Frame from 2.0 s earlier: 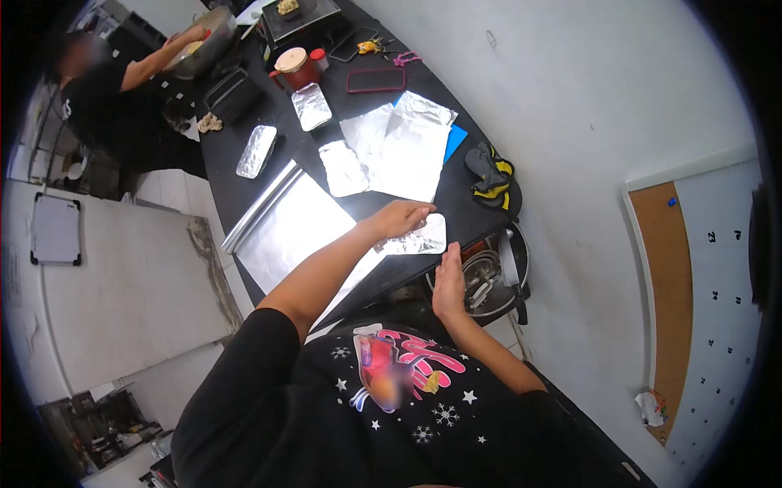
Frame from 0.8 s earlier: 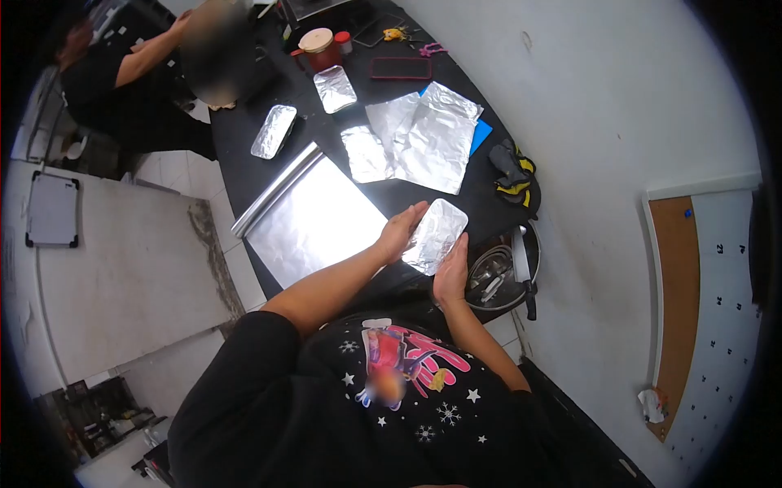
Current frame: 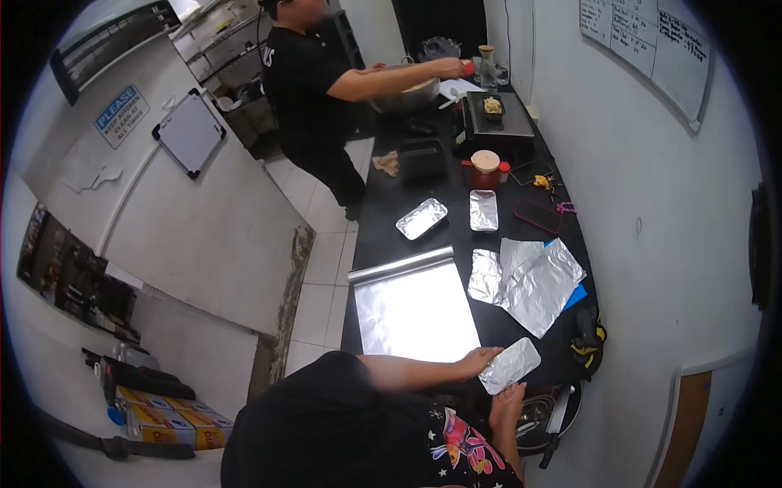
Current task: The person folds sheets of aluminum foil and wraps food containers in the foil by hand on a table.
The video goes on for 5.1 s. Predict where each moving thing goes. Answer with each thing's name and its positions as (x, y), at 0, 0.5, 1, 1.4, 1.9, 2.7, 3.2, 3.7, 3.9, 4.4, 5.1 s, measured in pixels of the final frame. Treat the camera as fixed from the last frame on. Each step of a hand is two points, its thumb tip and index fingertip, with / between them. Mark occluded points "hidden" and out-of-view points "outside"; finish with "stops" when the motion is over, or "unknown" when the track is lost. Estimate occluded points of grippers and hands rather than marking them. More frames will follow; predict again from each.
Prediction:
foil-covered food container: (510, 366) (510, 364) (512, 370) (512, 371) (511, 368) (506, 363) (504, 361) (511, 363) (510, 347) (416, 251) (385, 227)
left hand: (498, 348)/(505, 352) (518, 351)/(529, 340) (528, 377)/(541, 360) (531, 374)/(539, 357) (532, 372)/(540, 354) (525, 337)/(519, 326) (499, 345)/(497, 353) (503, 352)/(512, 346) (499, 335)/(508, 328) (396, 243)/(406, 236) (371, 219)/(375, 219)
right hand: (527, 383)/(511, 377) (523, 389)/(497, 395) (518, 390)/(484, 390) (520, 384)/(491, 381) (530, 373)/(495, 372) (537, 382)/(528, 375) (526, 368)/(516, 361) (534, 371)/(521, 366) (539, 356)/(525, 350) (521, 334)/(504, 330) (496, 332)/(481, 331)

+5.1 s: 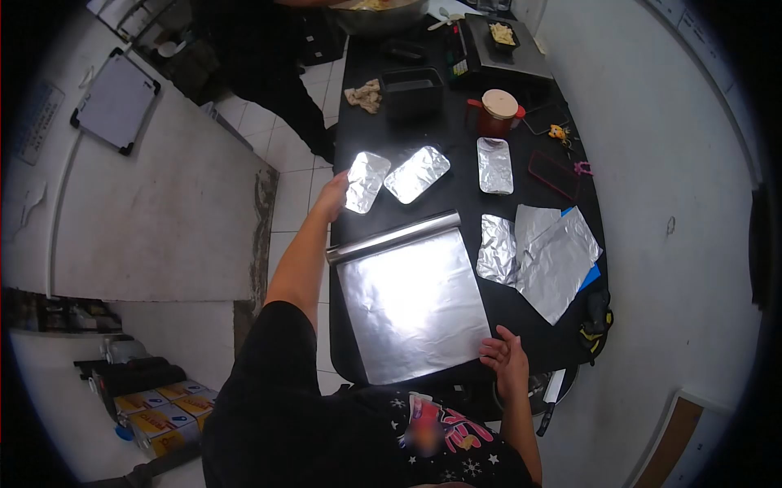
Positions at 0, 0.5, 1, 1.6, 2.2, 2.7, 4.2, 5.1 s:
aluminum foil roll with unrolled sheet: (409, 299) (409, 299) (409, 299) (422, 309) (436, 303) stops
large loose foil sheet: (556, 272) (556, 272) (556, 272) (556, 272) (566, 287) (589, 285) (567, 281) (563, 276)
smooth loose foil sheet: (532, 228) (532, 228) (532, 228) (532, 228) (532, 228) (530, 239) (538, 244) (550, 255)
wrinkled loose foil sheet: (582, 232) (582, 232) (582, 232) (582, 232) (582, 232) (565, 239) (540, 263) hidden
left hand: (349, 176)/(354, 172) (370, 217)/(348, 174) (329, 224)/(312, 200) (395, 360)/(402, 346) (507, 310)/(514, 300) (546, 257)/(536, 240) (529, 272)/(517, 262) (542, 276)/(536, 270)
right hand: (518, 336)/(498, 328) (518, 337)/(497, 331) (521, 352)/(520, 344) (525, 354)/(529, 348) (564, 323)/(565, 322) (585, 326)/(586, 324) (582, 318)/(582, 318) (580, 306)/(571, 307)

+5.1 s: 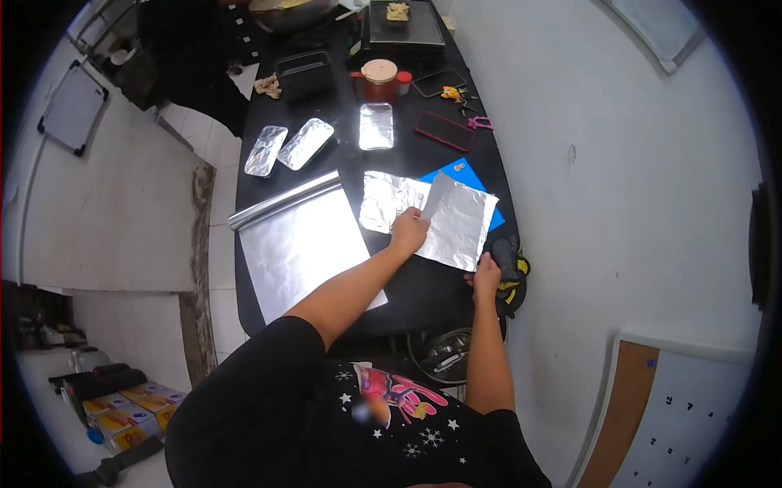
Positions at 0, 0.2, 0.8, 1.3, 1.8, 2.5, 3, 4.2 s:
aluminum foil roll with unrolled sheet: (303, 248) (303, 248) (303, 248) (303, 248) (303, 248) (297, 271) (266, 291) (263, 319)
crinkled loose foil sheet: (391, 200) (395, 204) (408, 175) (455, 224) stops
left hand: (426, 221)/(421, 216) (406, 189)/(412, 176) (396, 176)/(399, 166) (441, 225)/(446, 223) (398, 207)/(418, 190) (278, 353)/(265, 324) (271, 347)/(268, 335) (264, 369)/(265, 368)
right hand: (483, 253)/(476, 257) (491, 253)/(480, 258) (475, 261)/(474, 262) (473, 270)/(477, 266) (472, 279)/(477, 271) (386, 290)/(396, 282) (346, 315)/(353, 295) (380, 339)/(374, 335)

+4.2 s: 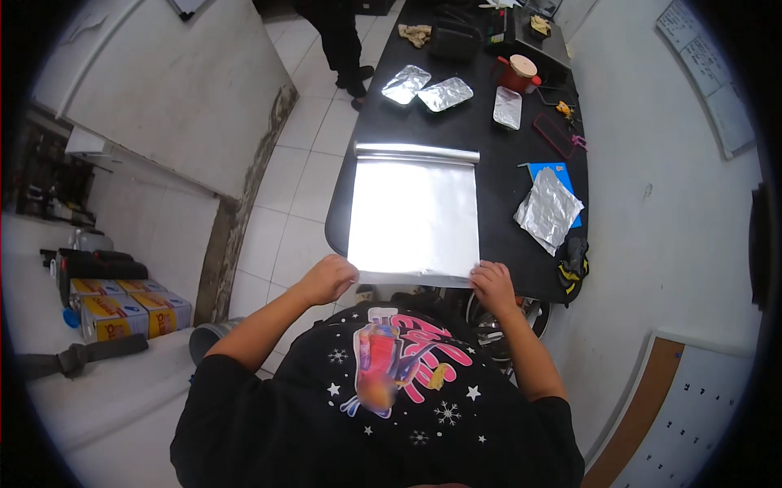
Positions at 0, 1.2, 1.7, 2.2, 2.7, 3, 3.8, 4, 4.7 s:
aluminum foil roll with unrolled sheet: (414, 215) (423, 179) (418, 179) stops
left hand: (350, 280)/(354, 279) (364, 232)/(361, 221) (362, 225)/(341, 202) (366, 214)/(354, 197) (361, 220)/(358, 215) (362, 221)/(359, 214) (361, 219)/(359, 213) (372, 230)/(374, 212) (387, 267)/(386, 238)
right hand: (475, 283)/(474, 276) (473, 223)/(477, 231) (473, 210)/(479, 207) (469, 221)/(471, 211) (428, 233)/(429, 213) (388, 258)/(388, 228) stops

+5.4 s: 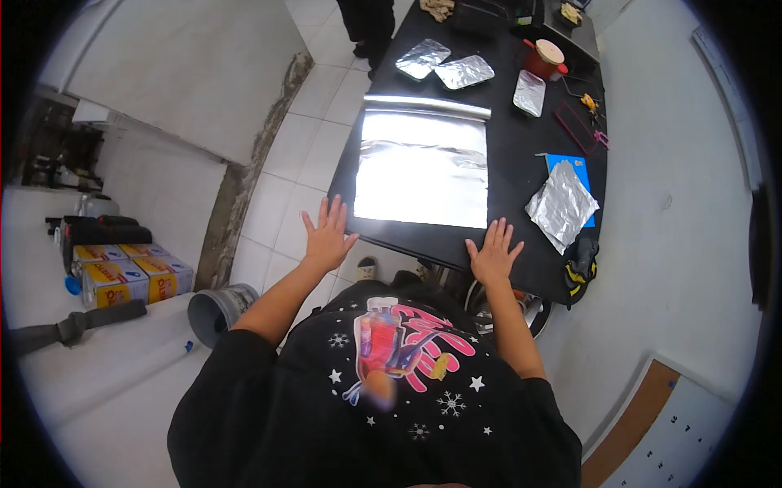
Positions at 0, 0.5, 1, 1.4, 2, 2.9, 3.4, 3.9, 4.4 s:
aluminum foil roll with unrolled sheet: (424, 162) (424, 162) (425, 163) (428, 164) (427, 182) (429, 195) stops
left hand: (355, 237)/(346, 206) (363, 254)/(354, 221) (382, 154)/(381, 132) (390, 157)/(392, 141) (381, 289)/(388, 291) (486, 227)/(480, 218) (486, 227)/(481, 218) (485, 229)/(482, 219) (486, 116)/(490, 90)
right hand: (465, 241)/(493, 220) (406, 243)/(416, 215) (403, 243)/(416, 215) (413, 228)/(426, 207) (469, 267)/(491, 281) (464, 298)/(453, 297) (469, 302)/(454, 301) (470, 305)/(457, 301) (471, 303)/(465, 298)

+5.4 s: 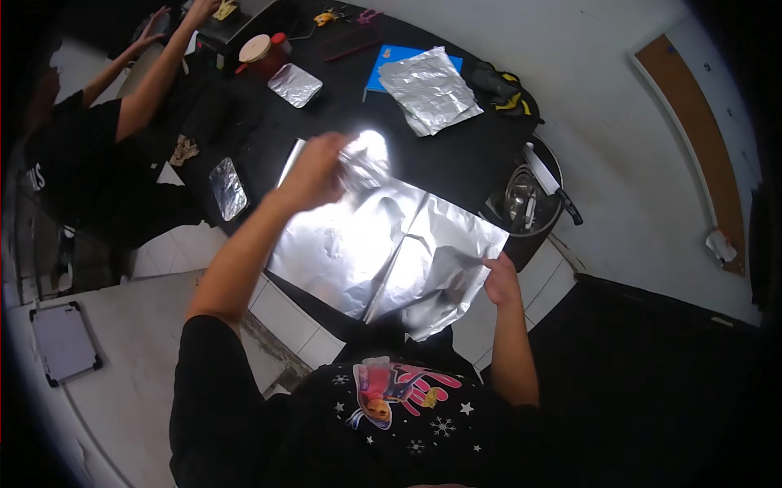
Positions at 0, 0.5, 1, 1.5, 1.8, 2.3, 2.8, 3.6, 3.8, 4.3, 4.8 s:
foil-covered food container: (360, 165) (476, 259) (472, 251) (289, 134) (262, 127) (262, 133) (263, 145) stops
aluminum foil roll with unrolled sheet: (379, 246) (376, 235) (365, 238) (372, 239) (372, 233) (373, 236) (363, 247) (333, 233) (327, 232) (348, 244) (348, 241)
left hand: (340, 180)/(358, 137) (456, 262)/(494, 253) (446, 257)/(485, 239) (293, 156)/(285, 111) (273, 146)/(253, 110) (279, 143)/(254, 114) (385, 343)/(395, 314) (336, 296)/(337, 287) (337, 298)/(339, 288) (355, 309)/(359, 307) (349, 303)/(357, 309)
right hand: (483, 261)/(481, 241) (485, 265)/(481, 244) (485, 259)/(478, 241) (485, 255)/(480, 247) (483, 255)/(480, 247) (482, 262)/(478, 261) (478, 260)/(473, 262) (426, 200)/(417, 175) (421, 200)/(419, 187) (443, 204)/(445, 199) (419, 191)/(423, 190)

